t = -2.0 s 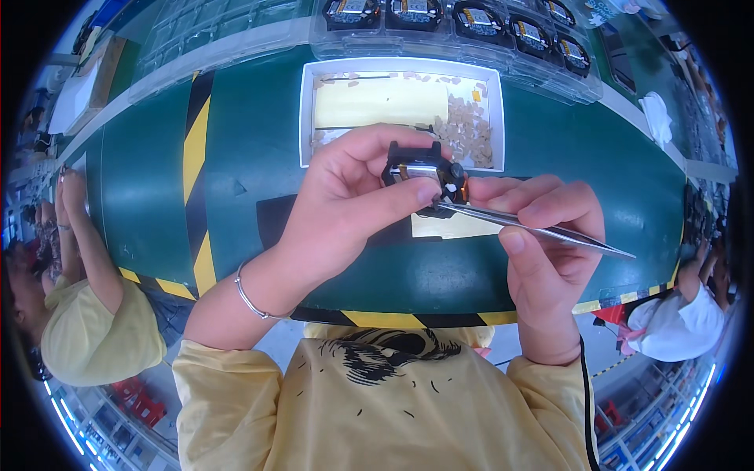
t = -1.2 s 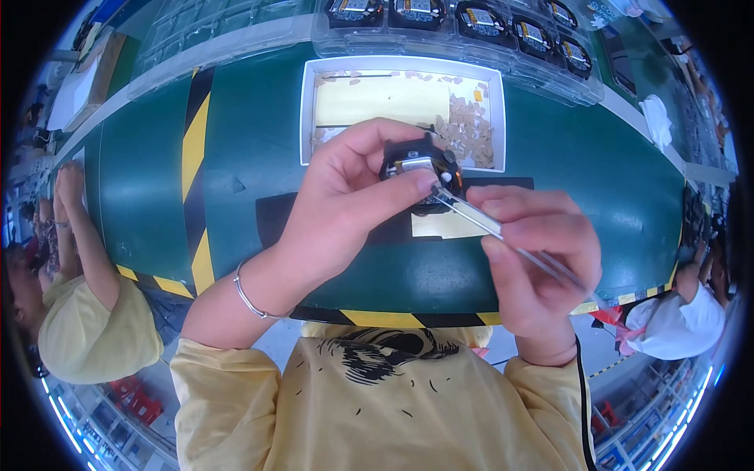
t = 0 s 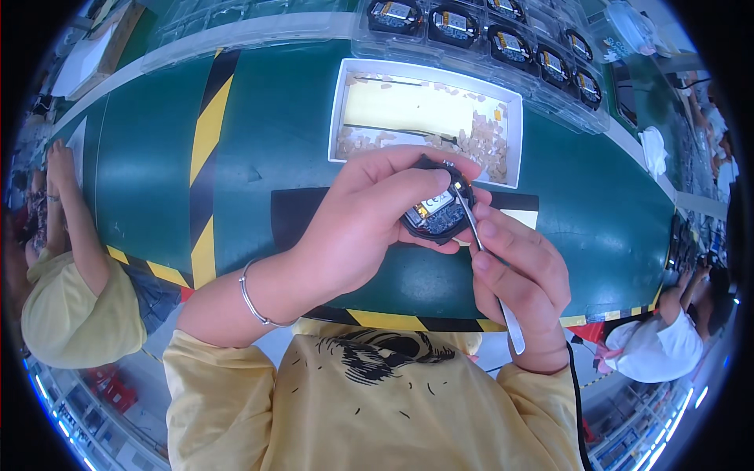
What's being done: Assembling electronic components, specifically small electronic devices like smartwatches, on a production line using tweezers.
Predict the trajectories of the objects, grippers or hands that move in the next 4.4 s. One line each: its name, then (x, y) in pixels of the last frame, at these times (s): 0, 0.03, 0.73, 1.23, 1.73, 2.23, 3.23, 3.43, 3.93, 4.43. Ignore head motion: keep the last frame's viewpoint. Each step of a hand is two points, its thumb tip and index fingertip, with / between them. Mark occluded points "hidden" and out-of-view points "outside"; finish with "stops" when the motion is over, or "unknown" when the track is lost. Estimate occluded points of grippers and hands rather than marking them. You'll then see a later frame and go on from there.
metal tweezers: (490, 271) (490, 270) (496, 265) (504, 247) (513, 256) (518, 257) (479, 262) (487, 258) (476, 277) (455, 249)
black open smartwatch case: (438, 203) (438, 202) (440, 202) (441, 198) (440, 199) (429, 183) (532, 24) (543, 25) stops
left hand: (439, 170)/(474, 173) (438, 170)/(474, 172) (437, 169)/(474, 171) (439, 173)/(473, 166) (442, 175)/(472, 165) (431, 160)/(450, 142) (525, 15)/(523, 3) (523, 17)/(518, 4) (365, 116)/(376, 105) (437, 268)/(450, 249)
right hand: (465, 252)/(478, 254) (465, 252)/(477, 254) (472, 245)/(484, 252) (485, 232)/(492, 237) (488, 240)/(505, 240) (485, 238)/(506, 234) (456, 231)/(475, 231) (459, 228)/(480, 229) (442, 257)/(453, 255) (473, 252)/(460, 244)

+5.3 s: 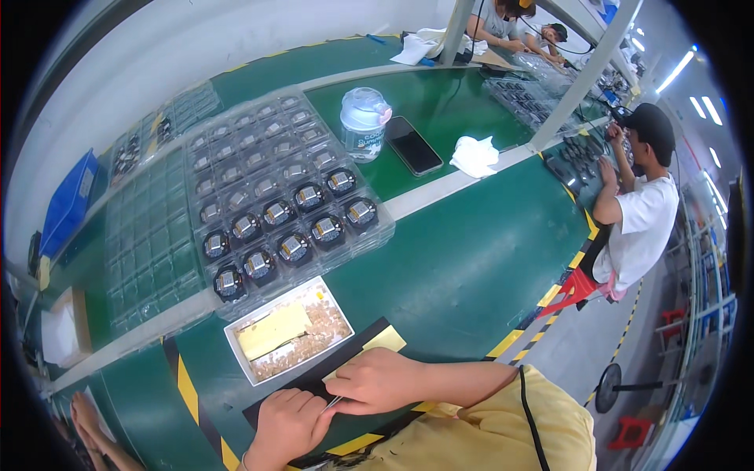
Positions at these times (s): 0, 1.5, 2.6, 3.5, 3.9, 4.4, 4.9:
metal tweezers: (336, 402) (359, 394) (359, 368) (368, 372) (365, 374) (360, 304) (389, 332)
black open smartwatch case: hidden (148, 384) (316, 384) (324, 386) (324, 390) (323, 384) (322, 378)
left hand: (334, 413)/(320, 414) (154, 386)/(138, 375) (322, 384)/(314, 353) (328, 384)/(330, 365) stops
right hand: (340, 407)/(344, 389) (359, 382)/(344, 386) (341, 379)/(330, 372) (351, 371)/(334, 373) (347, 371)/(337, 372) (355, 316)/(342, 305) (384, 334)/(376, 336)

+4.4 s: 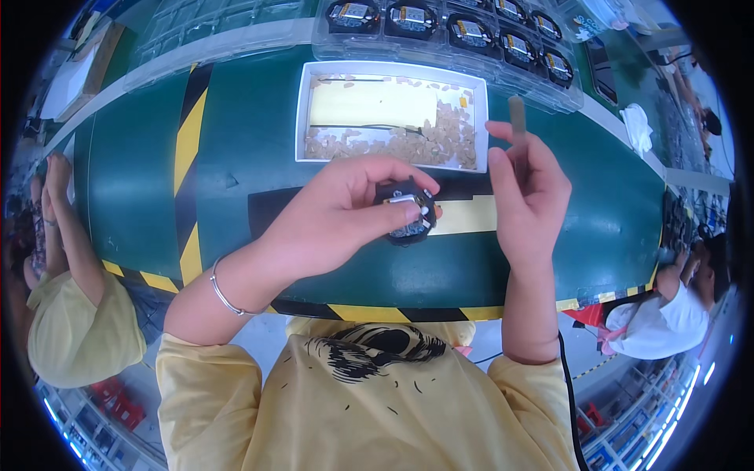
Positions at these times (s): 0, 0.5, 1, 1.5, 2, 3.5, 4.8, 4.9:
metal tweezers: (518, 147) (516, 204) (508, 218) (524, 203) (520, 219) (515, 241) (449, 246) (451, 248)
black open smartwatch case: (406, 212) (398, 204) (399, 205) (405, 191) (411, 183) (417, 184) (387, 189) (388, 193)
left hand: (417, 209)/(436, 191) (405, 210)/(421, 194) (405, 213)/(422, 193) (414, 197)/(429, 171) (413, 198)/(426, 150) (414, 199)/(426, 150) (395, 164)/(408, 156) (396, 166)/(419, 159)
right hand: (501, 155)/(494, 132) (511, 201)/(495, 198) (475, 220)/(486, 203) (511, 202)/(515, 184) (501, 222)/(525, 201) (467, 243)/(507, 225) (426, 248)/(436, 243) (427, 244)/(437, 239)

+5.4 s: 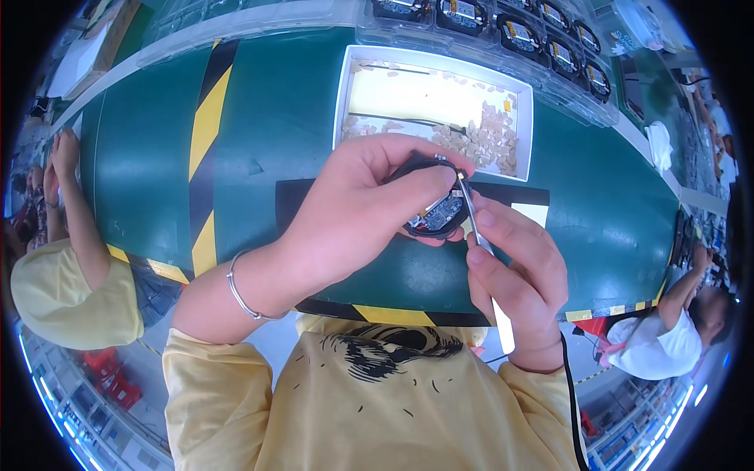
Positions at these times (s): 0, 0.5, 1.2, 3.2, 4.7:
metal tweezers: (488, 259) (489, 272) (499, 267) (518, 257) (584, 278)
black open smartwatch case: (431, 198) (435, 202) (437, 201) (443, 201) (449, 116)
left hand: (447, 172)/(467, 174) (439, 176)/(470, 175) (442, 177)/(474, 168) (445, 177)/(476, 168) (440, 102)/(450, 78)
right hand: (469, 241)/(477, 253) (466, 254)/(479, 261) (472, 246)/(493, 257) (485, 239)/(502, 240) (548, 265)/(560, 260)

